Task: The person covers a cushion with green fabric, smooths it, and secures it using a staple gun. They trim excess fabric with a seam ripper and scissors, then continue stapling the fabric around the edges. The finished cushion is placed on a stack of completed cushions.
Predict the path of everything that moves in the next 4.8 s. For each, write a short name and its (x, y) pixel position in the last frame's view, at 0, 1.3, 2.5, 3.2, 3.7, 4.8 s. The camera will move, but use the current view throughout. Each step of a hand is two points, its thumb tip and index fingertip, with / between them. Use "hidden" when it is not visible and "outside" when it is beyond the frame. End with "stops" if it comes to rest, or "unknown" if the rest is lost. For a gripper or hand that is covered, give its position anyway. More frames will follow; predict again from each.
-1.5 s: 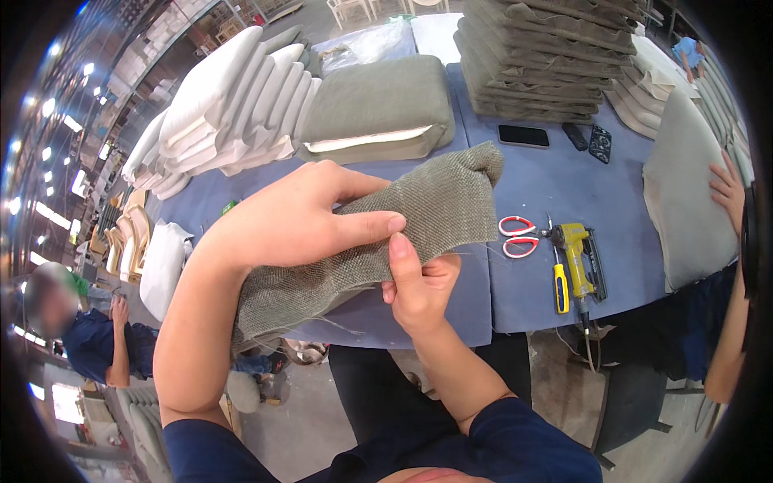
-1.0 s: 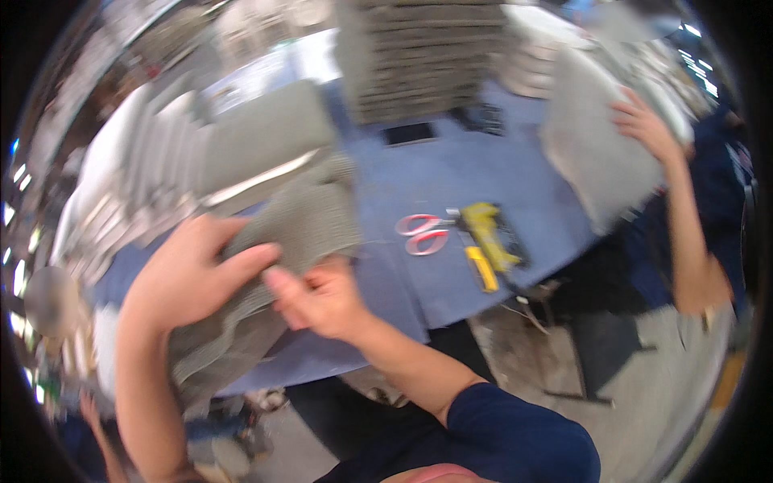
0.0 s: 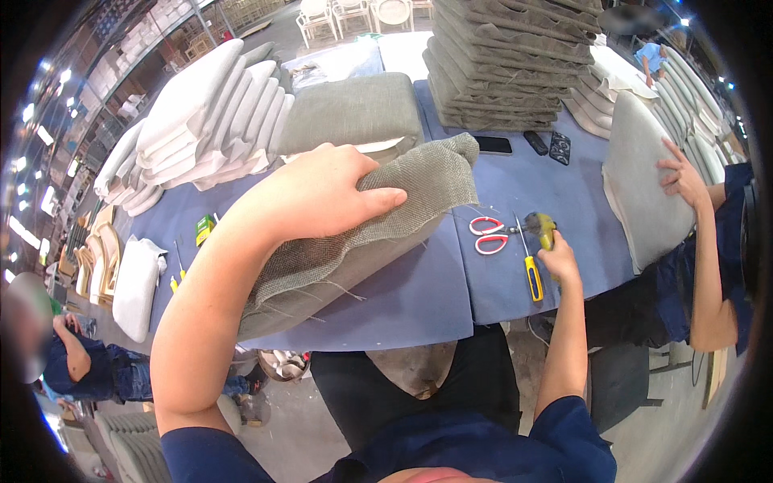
green fabric-covered cushion: (350, 235) (377, 246) (391, 264) (369, 343) (428, 312) (463, 357)
yellow pneumatic staple gun: (545, 233) (458, 287) (535, 252) (553, 262) stops
left hand: (395, 200)/(360, 183) (383, 229)/(377, 200) (426, 261)/(391, 224) (201, 384)/(211, 354) (366, 387)/(336, 351) outside/(447, 471)
right hand: (538, 250)/(549, 230) (424, 313)/(425, 293) (527, 262)/(539, 239) (478, 300)/(496, 211) (514, 262)/(516, 244) (494, 424)/(451, 364)

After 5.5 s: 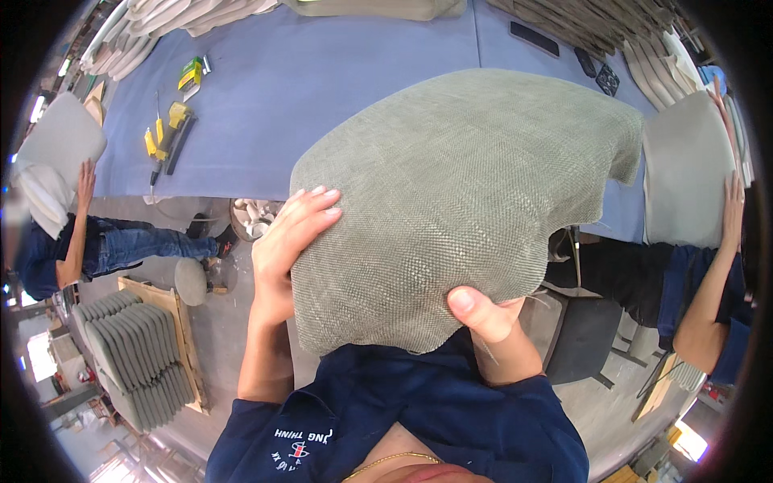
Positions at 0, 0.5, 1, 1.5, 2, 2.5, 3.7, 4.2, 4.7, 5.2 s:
green fabric-covered cushion: (453, 199) (382, 98) outside outside (345, 57) (352, 40) (417, 35) (438, 41) (373, 39) (376, 38)
yellow pneumatic staple gun: (573, 186) (573, 186) (573, 186) (573, 186) (573, 186) (557, 156) (372, 163) (385, 173) (473, 150) (590, 160)
left hand: (345, 260)/(333, 211) (292, 183)/(272, 147) (116, 71)/(198, 37) (252, 8)/(225, 35) (247, 4)/(217, 22) (272, 8)/(219, 28) (274, 93)/(263, 74) (285, 101)/(269, 81) (298, 61)/(258, 56) (255, 18)/(230, 22)
right hand: (441, 311)/(456, 223) (359, 151)/(362, 86) (273, 9)/(288, 53) (247, 18)/(274, 53) (431, 123)/(420, 108) (556, 181)/(572, 154) (380, 228)/(371, 157) (380, 234)/(378, 169) (445, 175)/(440, 155) (581, 186)/(594, 160)

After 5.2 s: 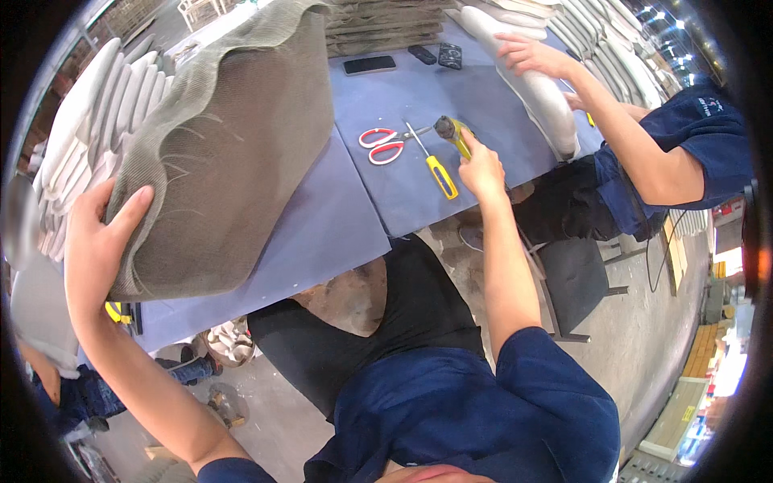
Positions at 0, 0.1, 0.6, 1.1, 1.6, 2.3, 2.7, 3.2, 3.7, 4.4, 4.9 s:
green fabric-covered cushion: (223, 163) (222, 161) (234, 174) (283, 228) (281, 196) (298, 177) (285, 174) (269, 224) stops
yellow pneumatic staple gun: (459, 136) (462, 136) (453, 145) (455, 156) stops
left hand: (142, 192)/(130, 197) (141, 188)/(129, 196) (169, 235)/(148, 233) (143, 300)/(110, 275) (299, 317)/(310, 306) (314, 294)/(351, 272) (196, 286)/(188, 274) outside/(143, 449) outside unknown
right hand: (462, 163)/(462, 135) (460, 161)/(462, 137) (444, 167)/(444, 152) (397, 243)/(472, 140) (352, 242)/(395, 129) (357, 307)/(370, 207) (334, 379)/(314, 342) (327, 303)/(318, 295) (381, 211)/(376, 198) stops

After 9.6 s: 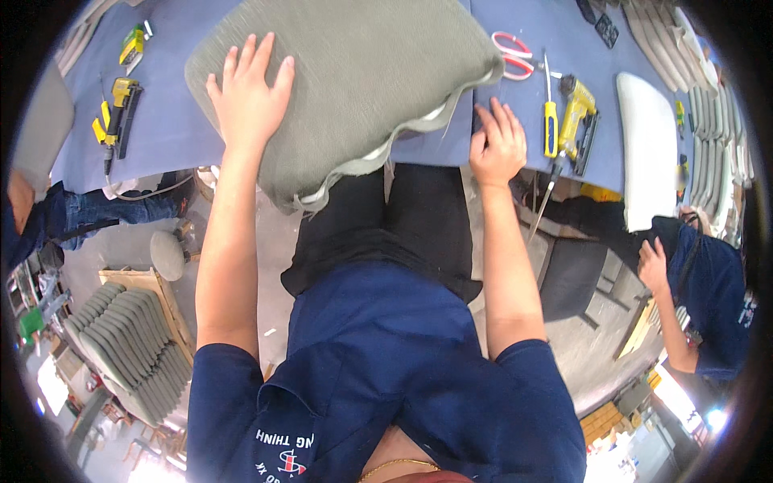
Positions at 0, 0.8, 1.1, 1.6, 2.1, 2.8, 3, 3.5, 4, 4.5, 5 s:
green fabric-covered cushion: (338, 78) (344, 84) (345, 70) (328, 92) (334, 90) hidden hidden (306, 88) (311, 90) (329, 75) (357, 77)
left hand: (287, 62)/(267, 33) (253, 70)/(248, 58) (227, 80)/(187, 81) (180, 99)/(162, 90) (465, 126)/(441, 123) unknown
right hand: (485, 130)/(479, 107) (514, 71)/(510, 55) (509, 60)/(492, 42) (495, 92)/(461, 82) (496, 90)/(470, 83) (503, 99)/(481, 90) (499, 100)/(478, 93) (518, 101)/(493, 90) (501, 92)/(486, 84) (505, 82)/(472, 46) (524, 102)/(496, 55)

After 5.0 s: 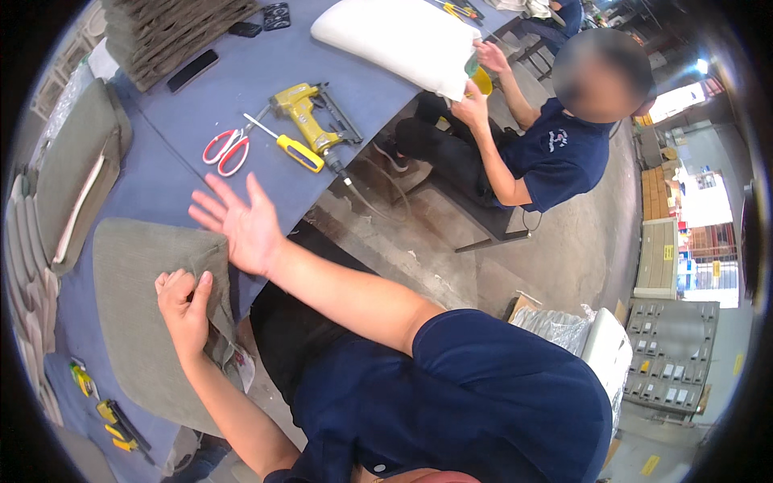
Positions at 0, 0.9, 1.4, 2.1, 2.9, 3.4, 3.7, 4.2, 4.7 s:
green fabric-covered cushion: (163, 314) (162, 330) (91, 440) (170, 325) (181, 344) (183, 346) stops
yellow pneumatic staple gun: (314, 118) (293, 114) (301, 110) (323, 100) (283, 265) (287, 256) (273, 260) (282, 273) (271, 265)
left hand: (208, 276)/(190, 300) (215, 256)/(206, 286) unknown
right hand: (253, 173)/(208, 176) (291, 140)/(286, 119) (296, 149)/(295, 123) (322, 114)/(331, 79) (280, 295)/(275, 278) (283, 284)/(274, 271) (267, 285)/(264, 272) (275, 302)/(271, 288) (267, 292)/(263, 280)

